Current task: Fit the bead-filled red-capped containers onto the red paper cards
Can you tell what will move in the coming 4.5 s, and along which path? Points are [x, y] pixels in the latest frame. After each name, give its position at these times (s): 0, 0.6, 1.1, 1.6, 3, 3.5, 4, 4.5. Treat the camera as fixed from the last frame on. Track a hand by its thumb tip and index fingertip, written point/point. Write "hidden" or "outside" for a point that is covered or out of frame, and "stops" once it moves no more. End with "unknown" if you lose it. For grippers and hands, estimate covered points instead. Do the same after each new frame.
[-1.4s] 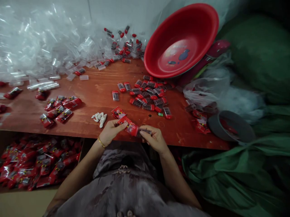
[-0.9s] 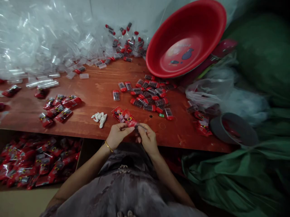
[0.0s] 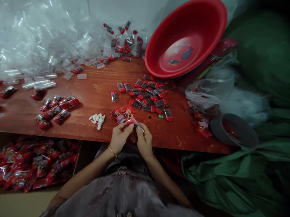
left hand: [133, 123]/[134, 128] [133, 125]/[133, 125] [128, 120]/[129, 123] [127, 117]/[126, 119] [132, 121]/[130, 123] [133, 124]/[132, 124] [131, 122]/[133, 125] [131, 120]/[131, 121]

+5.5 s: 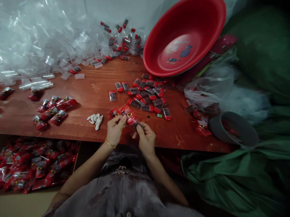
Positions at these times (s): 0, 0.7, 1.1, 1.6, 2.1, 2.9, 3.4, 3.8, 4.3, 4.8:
red-capped bead container: [135, 124] [139, 123] [140, 123] [143, 122] [145, 123] [142, 118] [142, 120] [140, 120] [141, 121] [140, 124]
red printed card sleeve: [129, 115] [133, 115] [135, 118] [141, 121] [143, 123] [141, 118] [141, 119] [139, 119] [141, 121] [140, 124]
left hand: [127, 117]/[128, 120] [139, 124]/[137, 123] [142, 123]/[141, 123] [140, 126]/[142, 121] [138, 128]/[142, 121] [140, 124]/[140, 119] [140, 125]/[142, 123] [140, 125]/[141, 122] [140, 126]/[142, 120] [136, 127]/[139, 122]
right hand: [138, 125]/[137, 124] [140, 127]/[139, 125] [139, 126]/[139, 124] [140, 125]/[139, 120] [136, 127]/[136, 122] [139, 126]/[139, 119] [144, 124]/[142, 123] [145, 124]/[142, 123] [144, 124]/[141, 124] [140, 127]/[139, 123]

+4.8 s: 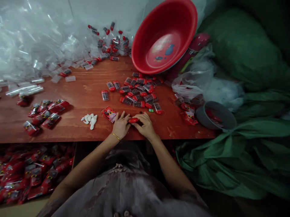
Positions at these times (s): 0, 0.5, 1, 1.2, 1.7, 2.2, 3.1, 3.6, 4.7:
red-capped bead container: [133, 121] [124, 115] [60, 107] stops
red printed card sleeve: [133, 121] [124, 115] [60, 107] stops
red-capped bead container: [105, 96] [105, 96] [105, 96] [105, 96] [105, 96] [127, 106] [121, 103] stops
red printed card sleeve: hidden hidden [110, 115] [110, 115] [110, 115] [110, 115] [110, 115] [110, 115] [112, 106]
left hand: [130, 123]/[132, 119] [125, 120]/[125, 118] [54, 112]/[64, 110] [87, 118]/[83, 113] [95, 103]/[94, 102] [125, 108]/[128, 101] [107, 114]/[109, 112] [107, 115]/[106, 108] [108, 109]/[107, 105]
right hand: [133, 122]/[132, 119] [137, 121]/[136, 115] [136, 119]/[133, 118] [136, 119]/[133, 118] [135, 119]/[133, 118] [135, 119]/[133, 118] [130, 109]/[130, 106] [111, 113]/[112, 113] [117, 105]/[117, 109]

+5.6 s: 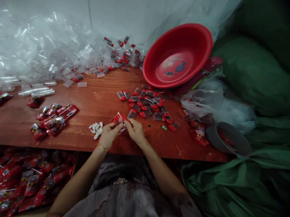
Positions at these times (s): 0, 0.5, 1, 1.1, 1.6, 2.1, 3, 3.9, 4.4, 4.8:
red-capped bead container: [132, 114] [134, 116] [142, 129] [142, 131] [144, 130] [143, 148] [144, 138] [138, 135] [137, 133] [136, 134]
red printed card sleeve: [120, 119] [116, 119] [129, 127] [131, 128] [132, 134] [130, 133] [133, 129] [129, 124] stops
left hand: [124, 124]/[123, 124] [120, 121]/[116, 125] unknown
right hand: [125, 121]/[124, 127] [131, 118]/[135, 116] [140, 131]/[142, 129] [138, 131]/[142, 130] [139, 131]/[142, 129] [145, 147]/[142, 150] [141, 137]/[139, 139] [136, 136]/[134, 138] [136, 134]/[132, 135] [136, 136]/[132, 142]

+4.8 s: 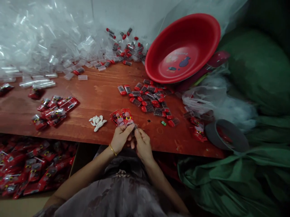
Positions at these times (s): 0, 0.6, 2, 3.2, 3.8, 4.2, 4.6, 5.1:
red-capped bead container: [135, 127] [137, 127] [123, 123] hidden hidden hidden hidden hidden
red printed card sleeve: [127, 117] [130, 118] [115, 118] hidden hidden hidden hidden hidden
red-capped bead container: [147, 108] [147, 108] [147, 108] [144, 121] [143, 123] [143, 123] [139, 123] [140, 135]
red printed card sleeve: hidden hidden hidden [119, 118] [125, 113] [124, 121] stops
left hand: [135, 125]/[136, 132] [137, 125]/[136, 132] [120, 117]/[124, 122] [120, 119]/[122, 118] [126, 119]/[123, 113] [127, 122]/[122, 123] [125, 117]/[120, 120] [125, 118]/[124, 122]
right hand: [135, 129]/[131, 134] [137, 130]/[132, 135] [126, 123]/[129, 123] [131, 125]/[130, 124] [127, 117]/[127, 124] [128, 124]/[126, 128] [140, 126]/[142, 117] [144, 135]/[140, 133]

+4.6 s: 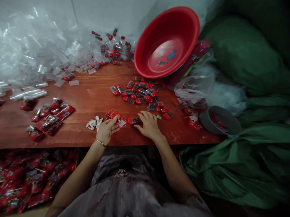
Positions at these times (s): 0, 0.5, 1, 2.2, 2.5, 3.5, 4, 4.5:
red-capped bead container: [135, 121] [135, 132] [132, 135] [134, 125] [133, 123] [120, 119] hidden hidden
red printed card sleeve: [118, 119] [119, 121] [125, 126] [125, 117] [124, 116] [113, 116] hidden hidden
red-capped bead container: [154, 107] [154, 107] [154, 107] [154, 107] [154, 107] [154, 107] [154, 107] [141, 118]
left hand: [118, 116]/[115, 120] [119, 117]/[119, 121] [126, 124]/[124, 124] [127, 123]/[128, 125] [131, 121]/[132, 122] [113, 117]/[117, 120] [101, 120]/[98, 117] [116, 119]/[114, 114]
right hand: [136, 124]/[138, 115] [140, 132]/[136, 130] [137, 133]/[133, 134] [137, 126]/[133, 124] [134, 125]/[131, 124] [118, 119]/[122, 116] [136, 119]/[137, 114] [133, 126]/[132, 124]

